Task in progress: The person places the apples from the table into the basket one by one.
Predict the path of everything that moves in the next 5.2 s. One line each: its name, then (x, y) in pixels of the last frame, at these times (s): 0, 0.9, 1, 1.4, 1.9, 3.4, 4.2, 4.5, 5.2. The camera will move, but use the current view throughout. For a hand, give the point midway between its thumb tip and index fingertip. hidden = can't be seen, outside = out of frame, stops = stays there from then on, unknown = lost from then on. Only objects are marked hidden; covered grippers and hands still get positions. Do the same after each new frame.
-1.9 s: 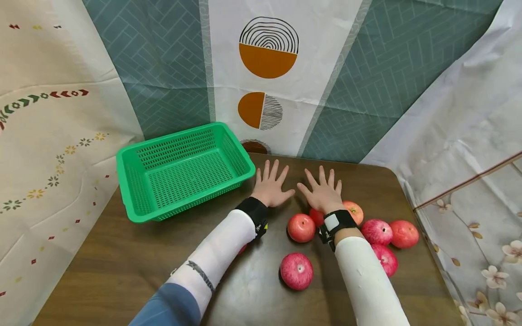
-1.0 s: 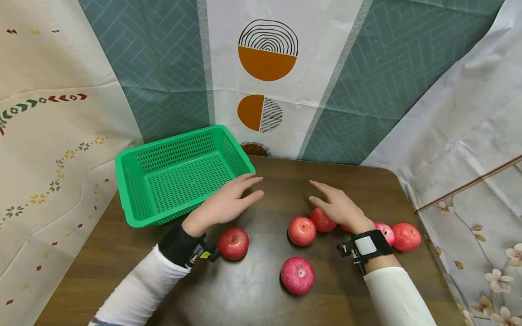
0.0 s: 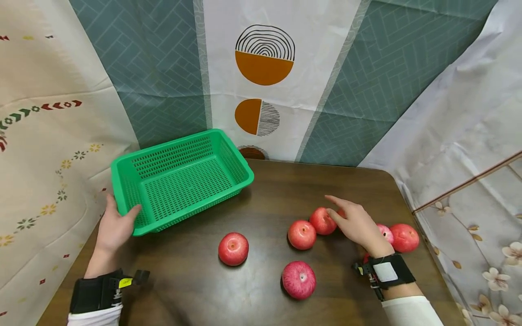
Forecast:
green plastic basket: (183, 181) (213, 181) (216, 180) (230, 178) (241, 176) (246, 177) stops
left hand: (120, 196) (148, 188) (152, 186) (169, 182) (181, 178) (186, 177) stops
right hand: (324, 204) (328, 200) (328, 200) (335, 204) (348, 214) (407, 240) (395, 234) (394, 234) (401, 236)

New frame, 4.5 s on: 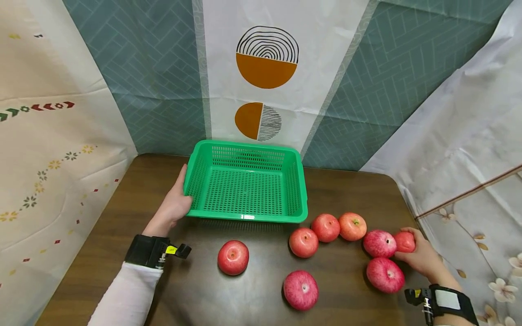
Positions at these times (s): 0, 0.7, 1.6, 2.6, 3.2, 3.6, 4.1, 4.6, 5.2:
light red apple: (405, 242) (410, 246) (396, 217) (306, 182) (280, 183) (278, 178) (275, 180) stops
right hand: (397, 240) (405, 243) (390, 212) (300, 181) (272, 185) (272, 182) (269, 183) stops

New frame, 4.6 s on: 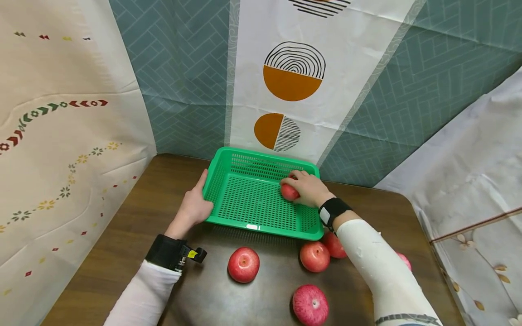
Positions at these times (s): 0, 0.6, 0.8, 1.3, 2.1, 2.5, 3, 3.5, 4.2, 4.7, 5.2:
right hand: (284, 193) (283, 191) (283, 191) (288, 181) (375, 240) (405, 275) (413, 285) (403, 287) (397, 284) (393, 282) (390, 283)

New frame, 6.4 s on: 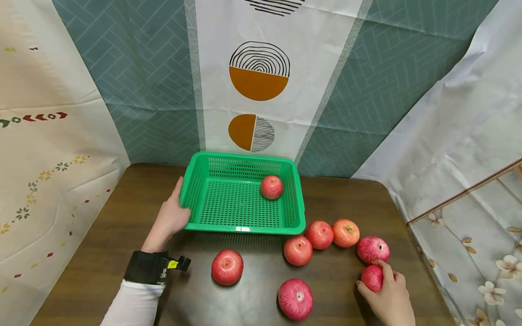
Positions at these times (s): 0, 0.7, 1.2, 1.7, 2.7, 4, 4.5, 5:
dark pink-red apple: (374, 278) (378, 277) (346, 244) (310, 220) (271, 213) stops
right hand: (366, 271) (370, 270) (335, 238) (298, 215) (263, 213) (260, 219) stops

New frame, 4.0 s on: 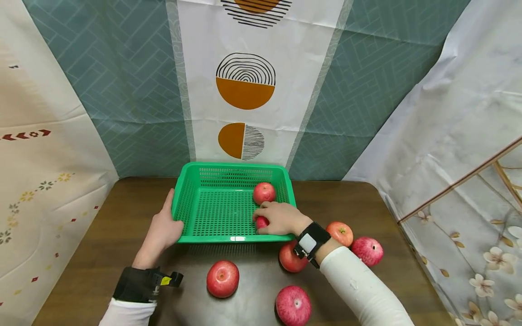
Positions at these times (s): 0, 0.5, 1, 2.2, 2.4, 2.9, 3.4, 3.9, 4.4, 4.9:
right hand: (253, 226) (252, 227) (251, 226) (259, 219) (264, 219) (276, 223) (298, 231) (327, 235) (356, 244) (354, 246)

